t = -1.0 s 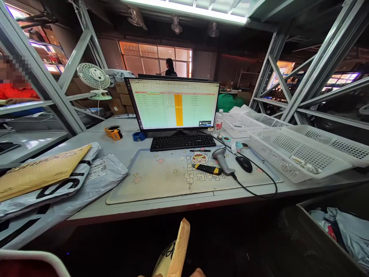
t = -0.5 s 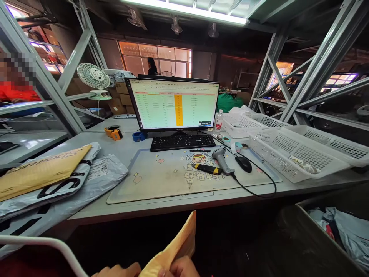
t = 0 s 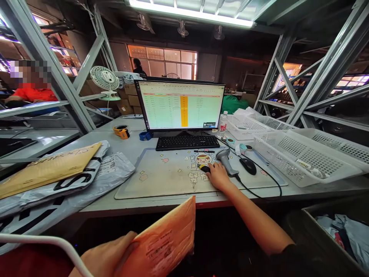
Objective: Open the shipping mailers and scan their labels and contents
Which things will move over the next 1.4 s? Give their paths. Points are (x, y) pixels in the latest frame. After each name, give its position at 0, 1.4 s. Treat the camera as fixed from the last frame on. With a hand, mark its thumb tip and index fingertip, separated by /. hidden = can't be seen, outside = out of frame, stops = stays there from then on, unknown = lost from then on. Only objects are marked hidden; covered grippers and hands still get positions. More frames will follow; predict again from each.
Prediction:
yellow padded mailer with rectangular label: (161, 245) (152, 225)
left hand: (130, 244)/(135, 240) (140, 196)/(130, 210)
right hand: (207, 172)/(209, 165) (200, 174)/(199, 169)

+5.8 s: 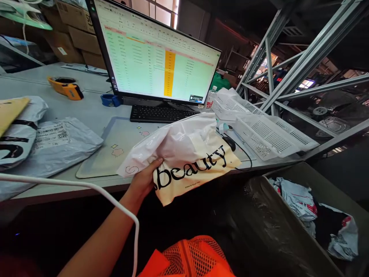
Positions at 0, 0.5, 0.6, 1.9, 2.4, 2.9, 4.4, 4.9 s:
white plastic and cream 'beauty' packet: (182, 156) (150, 156) (152, 158) (166, 149) (159, 149) (167, 151) hidden hidden
yellow 'Sbeauty' padded mailer: (10, 112) (10, 112) (10, 112) (10, 112) (10, 112) (10, 112) outside (28, 138)
gray handheld barcode scanner: (212, 139) (212, 139) (212, 139) (211, 135) (182, 158) (210, 132) (212, 141) (212, 141)
left hand: (167, 159)/(164, 158) (156, 180)/(169, 157) (164, 190)/(171, 164) (161, 154)/(159, 143) (166, 185)/(155, 155) (153, 185)/(158, 161) (7, 149)/outside unknown

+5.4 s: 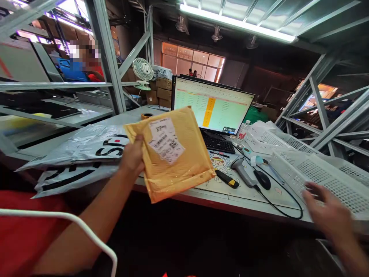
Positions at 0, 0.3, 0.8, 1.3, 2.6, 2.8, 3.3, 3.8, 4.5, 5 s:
yellow 'Sbeauty' padded mailer: (170, 154) (184, 164) (195, 179) stops
gray handheld barcode scanner: (242, 171) (239, 167) (239, 156) hidden (239, 162) (232, 153) (210, 156) (235, 160) hidden hidden
left hand: (143, 130)/(148, 133) (164, 141)/(167, 144) (182, 162)/(180, 162) (181, 161)/(180, 164) (179, 161)/(180, 164) (179, 162)/(180, 164) (178, 162)/(180, 165) (178, 162)/(179, 163) (179, 161)/(179, 165) (181, 160)/(179, 164)
right hand: (297, 185)/(295, 180) (237, 172)/(243, 167) (236, 163)/(241, 164) (226, 150)/(233, 146) (235, 168)/(239, 168) (230, 159)/(235, 165) (210, 164)/(214, 167) (233, 165)/(238, 162) (221, 151)/(222, 145) (211, 150)/(213, 145)

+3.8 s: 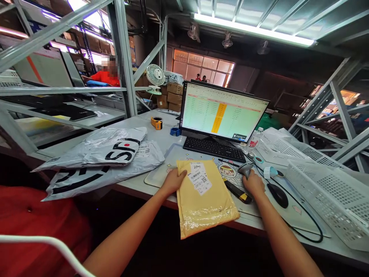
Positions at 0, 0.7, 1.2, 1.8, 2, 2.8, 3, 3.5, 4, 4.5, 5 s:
yellow 'Sbeauty' padded mailer: (203, 195) (203, 196) (203, 195) (188, 171) (188, 180) (192, 183) (193, 184) (192, 184) (190, 183) (186, 191) (183, 193)
black and yellow utility knife: (238, 192) (238, 192) (238, 192) (234, 180) (240, 178) (203, 176) (233, 189) (228, 174) (240, 186) stops
gray handheld barcode scanner: (246, 171) hidden hidden (251, 177) stops
left hand: (187, 171)/(187, 171) (187, 170)/(187, 173) (189, 169)/(187, 172) (187, 191)/(203, 180) (192, 206)/(205, 194) (182, 185)/(173, 170) (183, 184)/(176, 170) (197, 177)/(195, 177) (197, 178)/(192, 185) (193, 225)/(184, 232) (222, 220)/(213, 210)
right hand: (245, 176)/(250, 173) (231, 160)/(232, 153) (220, 158)/(223, 153) (236, 183)/(234, 178) (242, 179)/(239, 175) (204, 175)/(198, 176) (233, 184)/(228, 188) (227, 176)/(224, 170) (191, 172)/(189, 165) (188, 170)/(186, 163) (187, 177)/(186, 167)

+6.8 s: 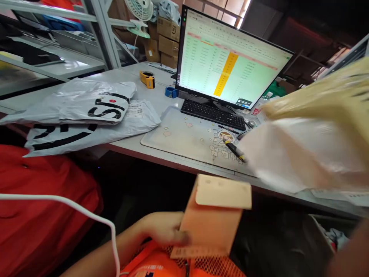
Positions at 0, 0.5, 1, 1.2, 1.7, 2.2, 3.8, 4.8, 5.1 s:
tan cardboard envelope: (214, 215) (198, 168) (185, 129) (187, 133) (187, 130) (187, 130) (187, 132) hidden hidden
gray handheld barcode scanner: (250, 142) (250, 142) (250, 142) (250, 142) (249, 138) (237, 144) (252, 143) stops
left hand: (194, 252)/(205, 241) (190, 187)/(197, 181) (189, 144)/(189, 138) (191, 147)/(190, 142) (192, 147)/(189, 142) (192, 147)/(189, 141) (192, 146)/(189, 141) (193, 149)/(194, 145) (197, 150)/(196, 145)

